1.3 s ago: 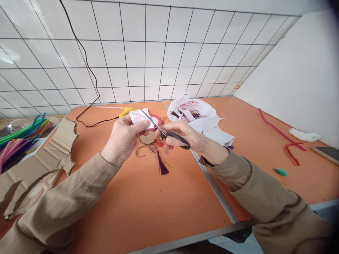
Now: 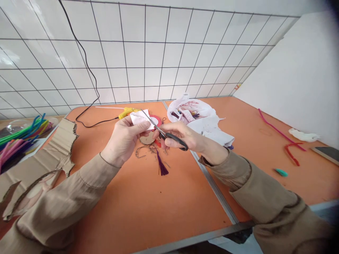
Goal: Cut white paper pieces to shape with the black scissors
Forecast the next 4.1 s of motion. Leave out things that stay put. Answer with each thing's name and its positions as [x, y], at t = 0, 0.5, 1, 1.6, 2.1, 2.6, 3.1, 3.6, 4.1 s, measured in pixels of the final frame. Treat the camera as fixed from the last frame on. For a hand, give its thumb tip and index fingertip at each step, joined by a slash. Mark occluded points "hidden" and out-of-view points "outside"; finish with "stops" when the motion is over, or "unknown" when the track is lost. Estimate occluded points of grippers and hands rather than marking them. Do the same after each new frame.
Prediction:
black-handled scissors: [165, 133] [165, 133] [165, 134] [166, 119] [166, 121] stops
small white paper piece with pink markings: [142, 119] [142, 119] [142, 120] [143, 119] [150, 126] [151, 126] stops
left hand: [153, 123]/[149, 123] [153, 123]/[148, 124] [154, 123]/[149, 124] [154, 122]/[150, 121] [161, 130]/[159, 128] [158, 130]/[159, 130] [158, 132]/[160, 131] [158, 129]/[158, 129] [152, 127]/[157, 129]
right hand: [162, 144]/[161, 143] [160, 145]/[159, 141] [162, 145]/[161, 143] [158, 129]/[159, 124] [156, 137]/[158, 123] [160, 135]/[159, 123] stops

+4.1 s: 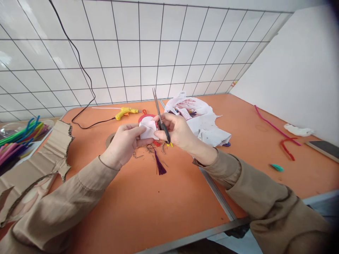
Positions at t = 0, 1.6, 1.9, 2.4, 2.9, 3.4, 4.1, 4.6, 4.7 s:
black-handled scissors: [160, 121] [159, 125] [163, 121] [166, 130] [162, 132] [164, 132] [163, 128] [159, 123] [160, 122]
small white paper piece with pink markings: [148, 128] [147, 132] [145, 129] [139, 120] [140, 124] [142, 125] [142, 126] [148, 127] [149, 127]
left hand: [148, 127]/[153, 129] [156, 134]/[154, 135] [152, 129]/[153, 130] [146, 121]/[146, 123] [146, 124]/[149, 125] [145, 125]/[149, 129] [148, 126]/[150, 129] [156, 131]/[157, 135] [155, 130]/[158, 135]
right hand: [155, 135]/[154, 124] [151, 141]/[152, 128] [157, 138]/[153, 126] [164, 143]/[167, 138] [162, 145]/[171, 142] [163, 146]/[174, 142] [158, 141]/[162, 138] [153, 138]/[150, 124] [155, 137]/[152, 124]

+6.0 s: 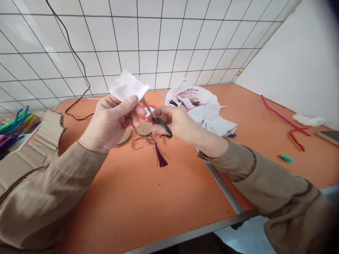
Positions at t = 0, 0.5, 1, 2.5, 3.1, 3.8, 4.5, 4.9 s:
black-handled scissors: [156, 119] [169, 103] [166, 101] [163, 108] [167, 105] [161, 111] [166, 100] [145, 153]
small white paper piece with pink markings: [129, 87] [150, 114] [155, 120] [153, 121] [154, 116] [151, 116] [146, 111] [149, 106]
left hand: [140, 95]/[139, 108] [143, 113]/[148, 111] [136, 107]/[141, 106] [158, 115]/[155, 122] [160, 115]/[154, 122] [154, 119]/[156, 120] [151, 112]/[150, 114] [151, 108]/[148, 114]
right hand: [145, 134]/[150, 123] [169, 91]/[161, 110] [161, 119]/[159, 107] [151, 126]/[152, 112] [154, 123]/[155, 108] [155, 125]/[149, 111] [157, 116]/[156, 104] [147, 164]/[147, 151]

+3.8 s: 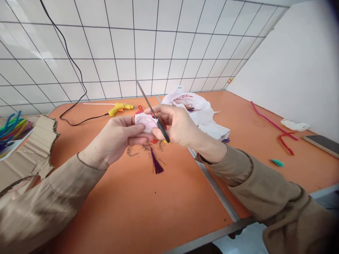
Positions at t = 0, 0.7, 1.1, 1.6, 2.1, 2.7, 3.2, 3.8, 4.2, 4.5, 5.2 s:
black-handled scissors: [156, 118] [161, 108] [140, 159] [142, 175] [143, 174] [144, 177] stops
small white paper piece with pink markings: [146, 123] [141, 117] [144, 114] [142, 116] [143, 116] [143, 118] [150, 121] [150, 121] [145, 119] [144, 118] [145, 122]
left hand: [149, 126]/[151, 127] [146, 119]/[145, 121] [146, 115]/[142, 121] [146, 119]/[143, 122] [148, 118]/[143, 123] [145, 120]/[143, 123] [143, 134]/[153, 128] [147, 124]/[149, 121] [146, 121]/[148, 119] [139, 115]/[140, 113] [142, 115]/[145, 117]
right hand: [150, 132]/[145, 118] [152, 123]/[152, 111] [142, 171]/[143, 158] [148, 178]/[152, 178] [147, 189]/[157, 176] [136, 158]/[140, 158] [139, 132]/[150, 132] [146, 125]/[152, 133] [147, 125]/[155, 134] [144, 126]/[154, 132] [149, 122]/[165, 127]

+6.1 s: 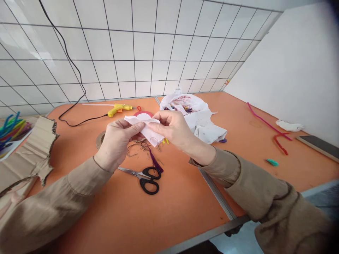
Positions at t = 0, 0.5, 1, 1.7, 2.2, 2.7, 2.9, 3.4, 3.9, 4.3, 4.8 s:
left hand: [147, 122]/[146, 123] [145, 119]/[146, 127] [144, 119]/[145, 126] [143, 115]/[144, 125] [153, 128]/[150, 131] [148, 124]/[149, 127] [148, 123]/[150, 127] [149, 124]/[148, 130] [149, 128]/[148, 127] [145, 125]/[145, 129] [142, 120]/[139, 127]

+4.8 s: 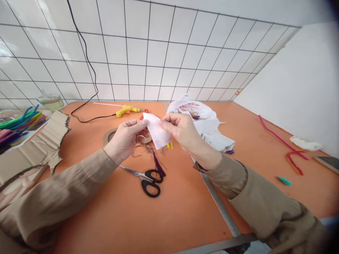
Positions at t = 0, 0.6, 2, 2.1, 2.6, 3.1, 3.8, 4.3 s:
small white paper piece with pink markings: [157, 131] [156, 132] [154, 127] [154, 126] [156, 124] [157, 120] [151, 129] [147, 122]
left hand: [151, 121]/[147, 128] [150, 118]/[151, 132] [156, 126]/[153, 128] [156, 125]/[152, 127] [154, 123]/[153, 121] [141, 110]/[148, 116] [153, 113]/[148, 132] [146, 110]/[142, 129]
right hand: [157, 122]/[162, 128] [153, 124]/[162, 129] [156, 128]/[159, 129] [157, 126]/[158, 127] [162, 123]/[160, 118] [163, 117]/[161, 116] [157, 124]/[149, 119] [144, 122]/[154, 124]

